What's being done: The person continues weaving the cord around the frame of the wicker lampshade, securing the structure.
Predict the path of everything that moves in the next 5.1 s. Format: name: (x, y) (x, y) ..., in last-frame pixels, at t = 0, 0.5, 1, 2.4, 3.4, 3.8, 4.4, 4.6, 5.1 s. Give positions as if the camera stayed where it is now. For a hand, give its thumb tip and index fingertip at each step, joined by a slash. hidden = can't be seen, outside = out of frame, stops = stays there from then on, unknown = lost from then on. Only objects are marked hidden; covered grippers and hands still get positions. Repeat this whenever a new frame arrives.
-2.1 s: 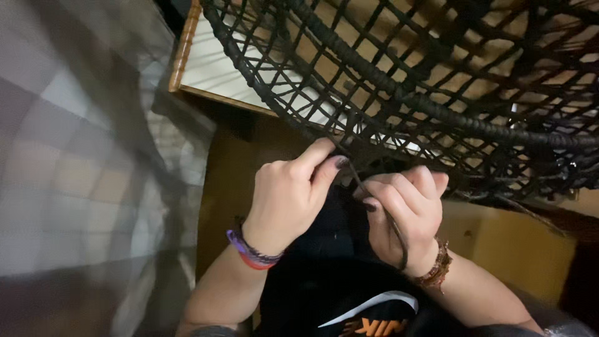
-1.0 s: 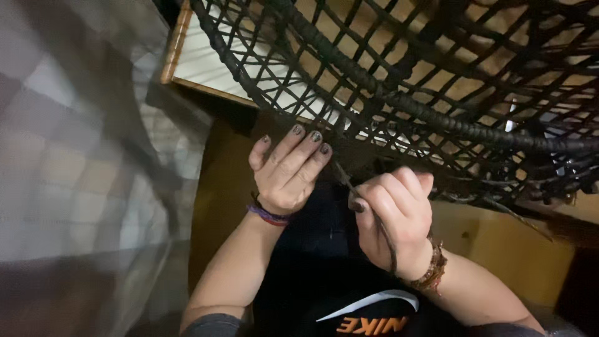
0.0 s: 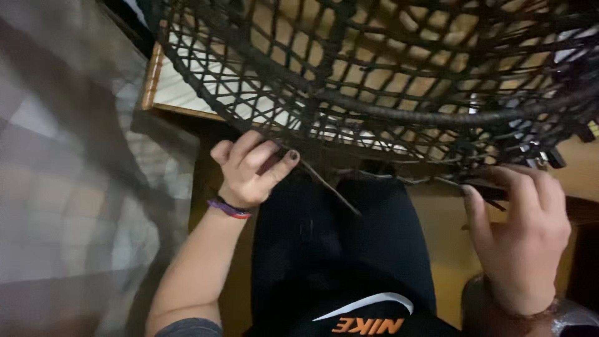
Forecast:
dark brown weaving cord: (412, 180) (408, 178) (439, 173) (479, 186) (403, 189) (419, 191) (404, 185) (451, 189) (467, 186)
left hand: (293, 152)/(301, 154) (278, 152)/(301, 149) (293, 156)/(312, 154) (270, 162)/(283, 160) (266, 158)/(280, 160) (270, 167)/(278, 156) (273, 176)/(277, 156) (272, 161)/(287, 161) (269, 162)/(285, 155)
right hand: (461, 185)/(484, 172) (446, 190)/(467, 209) (482, 189)/(503, 182) (545, 200)/(555, 197) (400, 219)/(420, 196) (430, 202)/(429, 197) (416, 204)/(415, 199) (540, 207)/(528, 208) (550, 202)/(546, 202)

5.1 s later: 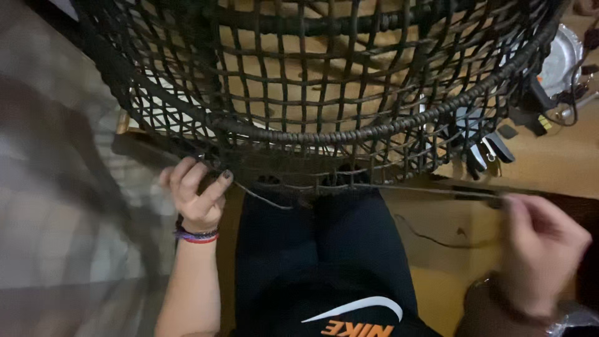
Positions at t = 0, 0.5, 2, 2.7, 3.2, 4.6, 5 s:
dark brown weaving cord: (412, 188) (410, 186) (418, 191) (359, 189) (356, 189) (363, 187) (381, 186)
left hand: (214, 180)/(230, 172) (217, 180)/(230, 173) (223, 188)/(228, 177) (221, 181)/(225, 173) (225, 186)/(228, 174) (219, 184)/(220, 174) (217, 185)/(222, 173)
right hand: (485, 198)/(483, 198) (471, 194)/(466, 194) (513, 201)/(509, 206) (374, 205)/(382, 197) (373, 202)/(378, 193) (388, 201)/(403, 188) (451, 202)/(465, 193)

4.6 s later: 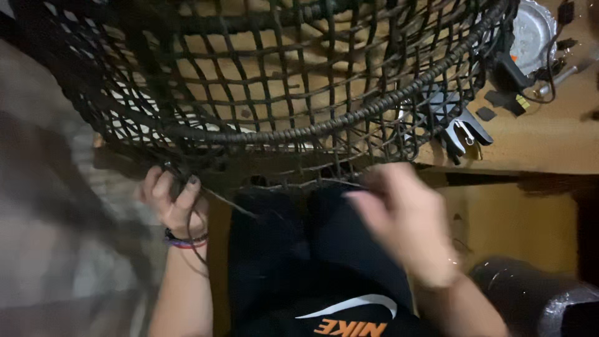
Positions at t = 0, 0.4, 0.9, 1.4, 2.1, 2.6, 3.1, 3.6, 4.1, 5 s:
dark brown weaving cord: (342, 183) (361, 180) (382, 181) (347, 182) (343, 182) (324, 185) (328, 183) (315, 184) (370, 177) (358, 186)
right hand: (367, 195)/(382, 180) (430, 190)/(443, 180) (430, 188)/(438, 177) (383, 187)/(405, 182) (381, 182)/(398, 189) (343, 196)/(359, 193) (360, 188)/(396, 156) (353, 199)/(368, 175) (425, 187)/(443, 176) (422, 182)/(433, 204)

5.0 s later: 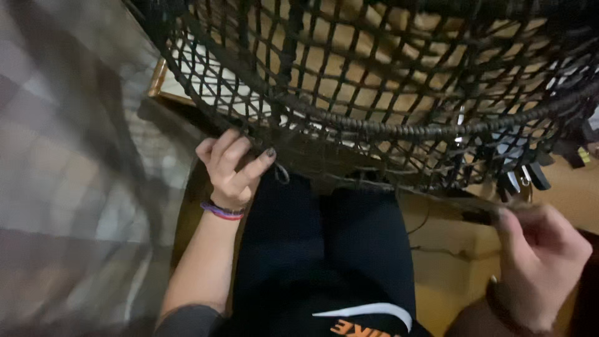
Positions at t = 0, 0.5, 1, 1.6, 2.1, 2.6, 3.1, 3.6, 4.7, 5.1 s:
dark brown weaving cord: (416, 192) (396, 185) (422, 190) (417, 187) (374, 178) (331, 168) (324, 170) (382, 178) (363, 176) (361, 172)
left hand: (259, 154)/(275, 153) (260, 151)/(277, 151) (249, 155)/(275, 153) (244, 148)/(279, 147) (271, 172)/(283, 157) (297, 147)/(301, 156) (299, 156)/(297, 165) (312, 158)/(323, 160) (331, 159)/(341, 163) (339, 171)/(337, 170)
right hand: (491, 202)/(499, 227) (416, 184)/(445, 210) (487, 199)/(505, 229) (456, 199)/(461, 210) (389, 187)/(396, 188) (343, 166)/(357, 168) (339, 169)/(347, 173) (430, 200)/(440, 200) (381, 183)/(382, 179) (377, 175)/(375, 168)

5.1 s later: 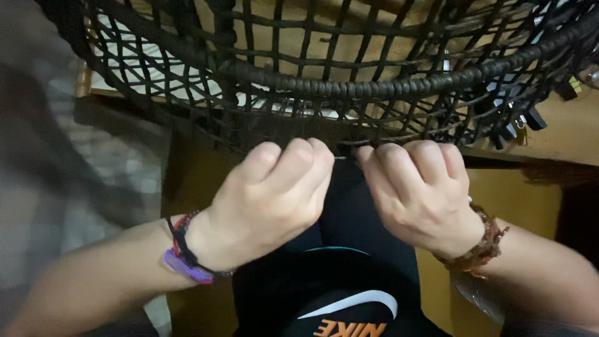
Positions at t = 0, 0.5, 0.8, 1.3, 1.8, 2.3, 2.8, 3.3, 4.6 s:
dark brown weaving cord: (343, 157) (381, 162) (394, 162) (398, 160) (380, 157) (372, 146) (369, 152) (286, 156) (284, 150)
left hand: (316, 162)/(314, 159) (312, 152)/(322, 159) (323, 145)/(324, 168) (321, 156)/(319, 171) (359, 154)/(358, 157) (353, 152)/(348, 166) (195, 175)/(199, 160) (244, 164)/(243, 155) (220, 128)/(251, 141)
right hand: (363, 156)/(359, 148) (405, 171)/(429, 153) (430, 165)/(442, 173) (434, 164)/(440, 177) (395, 169)/(402, 160) (379, 149)/(385, 157) (403, 168)/(417, 167) (305, 158)/(316, 153) (301, 145)/(310, 162)

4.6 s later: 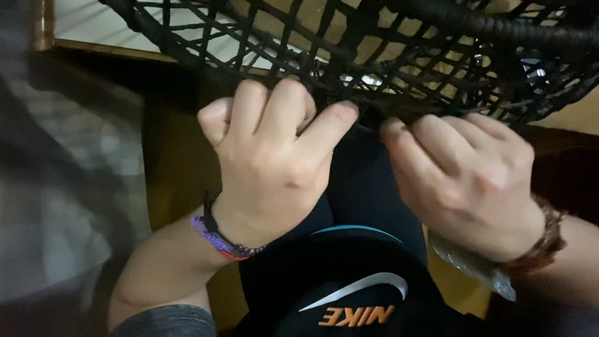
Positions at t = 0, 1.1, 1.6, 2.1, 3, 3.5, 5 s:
dark brown weaving cord: (370, 128) (370, 134) (368, 129) (409, 132) (410, 129) (410, 128) (452, 120)
left hand: (306, 102)/(343, 118) (328, 133)/(310, 130) (318, 132)/(308, 139) (323, 171)/(323, 157) (413, 110)/(407, 114) (406, 103)/(393, 109) (453, 113)/(451, 110)
right hand: (392, 123)/(397, 143) (483, 77)/(449, 100) (370, 68)/(379, 44) (496, 95)/(505, 88) (424, 126)/(435, 116) (436, 119)/(439, 118) (453, 120)/(474, 109)

